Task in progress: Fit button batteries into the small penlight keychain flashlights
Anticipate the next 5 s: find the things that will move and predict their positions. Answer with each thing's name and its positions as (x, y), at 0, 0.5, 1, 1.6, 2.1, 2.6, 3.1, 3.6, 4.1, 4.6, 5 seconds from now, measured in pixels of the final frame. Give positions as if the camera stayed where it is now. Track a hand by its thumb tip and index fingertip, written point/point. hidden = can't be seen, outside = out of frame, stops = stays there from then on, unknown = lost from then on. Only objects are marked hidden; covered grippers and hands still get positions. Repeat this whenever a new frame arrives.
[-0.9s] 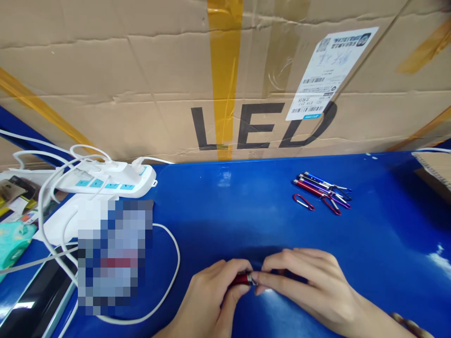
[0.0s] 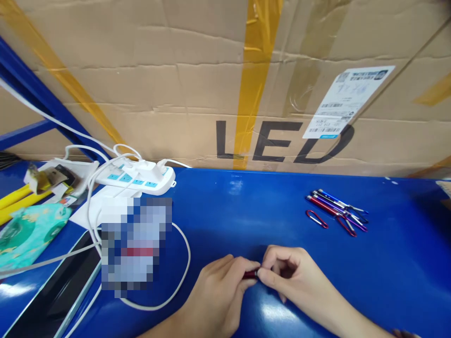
red penlight keychain flashlight: (249, 274) (234, 257) (240, 264) (226, 244) (225, 241) (225, 246) (215, 237) (216, 237) (219, 241) (222, 246) (226, 251)
red carabiner clip: (316, 219) (316, 219) (316, 219) (316, 219) (302, 213) (240, 249) (238, 238) (236, 242) (235, 255) (239, 263) (243, 262)
left hand: (248, 274)/(261, 274) (238, 257)/(248, 264) (238, 264)/(245, 273) (232, 243)/(239, 239) (233, 238)/(236, 254) (240, 247)/(232, 258) (229, 235)/(225, 245) (230, 235)/(224, 245) (232, 239)/(225, 248) (235, 246)/(228, 254) (239, 248)/(232, 261)
right hand: (249, 266)/(264, 282) (251, 253)/(246, 258) (237, 260)/(252, 267) (270, 209)/(270, 205) (313, 215)/(311, 221) (251, 252)/(243, 257) (247, 257)/(237, 234) (247, 243)/(238, 244) (245, 255)/(236, 248) (242, 262)/(234, 260) (247, 265)/(236, 259)

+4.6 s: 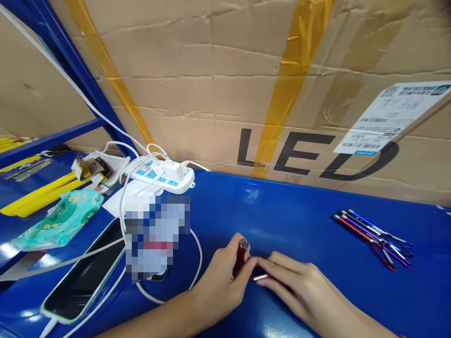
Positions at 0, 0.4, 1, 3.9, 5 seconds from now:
red penlight keychain flashlight: (240, 254) (244, 261) (246, 264) (241, 218) (217, 227)
left hand: (255, 257)/(247, 264) (259, 259)/(250, 272) (262, 263)/(254, 279) (251, 293)/(275, 289) (276, 325)/(288, 331)
right hand: (262, 275)/(252, 272) (267, 279)/(253, 271) (268, 274)/(262, 283) (238, 219)/(228, 201) (223, 231)/(218, 228)

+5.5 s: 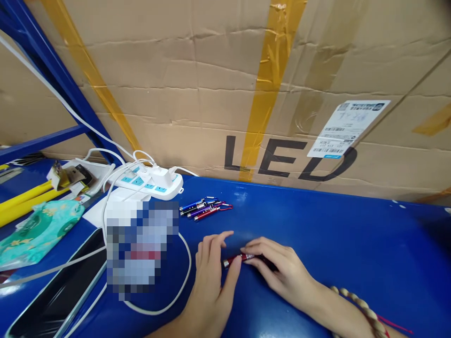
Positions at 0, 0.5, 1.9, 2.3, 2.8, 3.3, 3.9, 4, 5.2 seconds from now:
red penlight keychain flashlight: (238, 259) (251, 262) (259, 244) (258, 247) (257, 247) (257, 250) (255, 248) (255, 249) (256, 253)
left hand: (232, 256)/(234, 238) (246, 263)/(247, 275) (228, 237)/(237, 232) (223, 231)/(235, 228) (220, 232)/(235, 233) (218, 233)/(235, 234) (219, 233)/(235, 234) (219, 233)/(235, 234) (223, 233)/(237, 233)
right hand: (249, 257)/(242, 256) (244, 259)/(238, 279) (248, 247)/(237, 247) (245, 251)/(238, 254) (244, 253)/(237, 255) (243, 258)/(239, 257) (244, 254)/(234, 252) (244, 256)/(234, 252) (242, 266)/(237, 261)

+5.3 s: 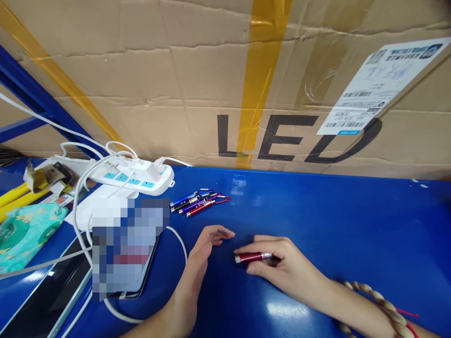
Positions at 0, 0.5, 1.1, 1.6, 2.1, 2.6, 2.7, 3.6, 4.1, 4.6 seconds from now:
red penlight keychain flashlight: (252, 257) (247, 259) (332, 198) (357, 202) stops
red penlight keychain flashlight: (199, 208) (199, 208) (199, 208) (199, 208) (194, 211) (220, 236) (224, 242) (234, 244) stops
left hand: (212, 236)/(232, 234) (213, 238)/(230, 234) (217, 226)/(226, 232) (223, 242)/(235, 244) (227, 264)/(243, 268) (211, 243)/(223, 237) (213, 238)/(222, 230) (227, 241)/(235, 243) stops
right hand: (240, 265)/(231, 258) (245, 248)/(231, 260) (341, 202)/(338, 204) (306, 185)/(301, 185) (207, 220)/(198, 207) (224, 237)/(226, 235) (226, 243)/(229, 240) (225, 249)/(239, 254) (225, 247)/(237, 250) (225, 257)/(236, 253)

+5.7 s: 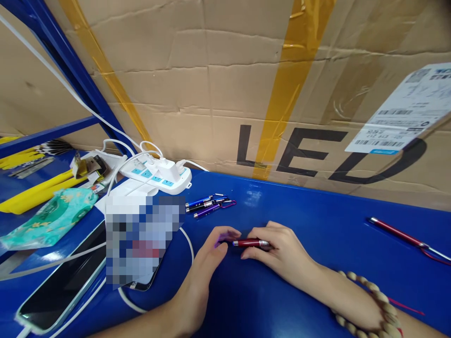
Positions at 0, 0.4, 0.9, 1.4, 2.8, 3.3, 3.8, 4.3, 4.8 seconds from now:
red penlight keychain flashlight: (250, 243) (248, 243) (250, 248) (248, 245) (289, 246) (342, 238) (399, 229) (402, 235) (402, 235)
purple penlight keychain flashlight: (206, 210) (206, 210) (206, 210) (206, 210) (206, 210) (206, 210) (206, 211) (216, 216) (229, 227)
left hand: (226, 238)/(240, 239) (224, 237)/(240, 239) (224, 239)/(239, 241) (225, 239)/(240, 239) (225, 237)/(235, 235) (232, 252)/(241, 232) (228, 249)/(226, 218) (237, 257)/(225, 224) (245, 282)/(250, 244)
right hand: (239, 252)/(245, 252) (238, 248)/(241, 249) (237, 258)/(241, 255) (237, 251)/(238, 248) (303, 245)/(284, 241) unknown

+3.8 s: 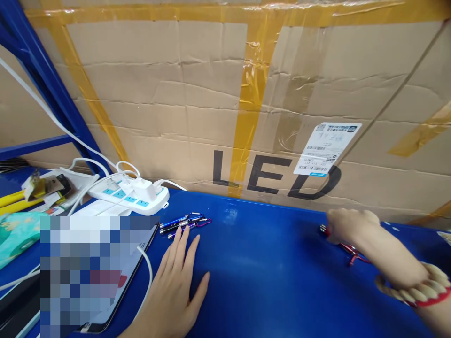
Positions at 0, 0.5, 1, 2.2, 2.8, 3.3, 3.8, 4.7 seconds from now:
purple penlight keychain flashlight: (181, 231) (189, 235) (201, 246) (213, 245) (224, 251) (224, 258) (230, 267) (233, 267)
left hand: (200, 268)/(200, 236) (209, 275)/(198, 242) (215, 302)/(220, 259) (210, 289)/(225, 279) (210, 292)/(227, 267) (209, 277)/(217, 281) (208, 285)/(215, 263) (209, 283)/(215, 257)
right hand: (315, 220)/(326, 226) (270, 243)/(274, 256) (265, 240)/(269, 252) (232, 262)/(211, 248) (233, 258)/(222, 247) (231, 261)/(221, 256) (226, 276)/(224, 266) (225, 278)/(228, 273)

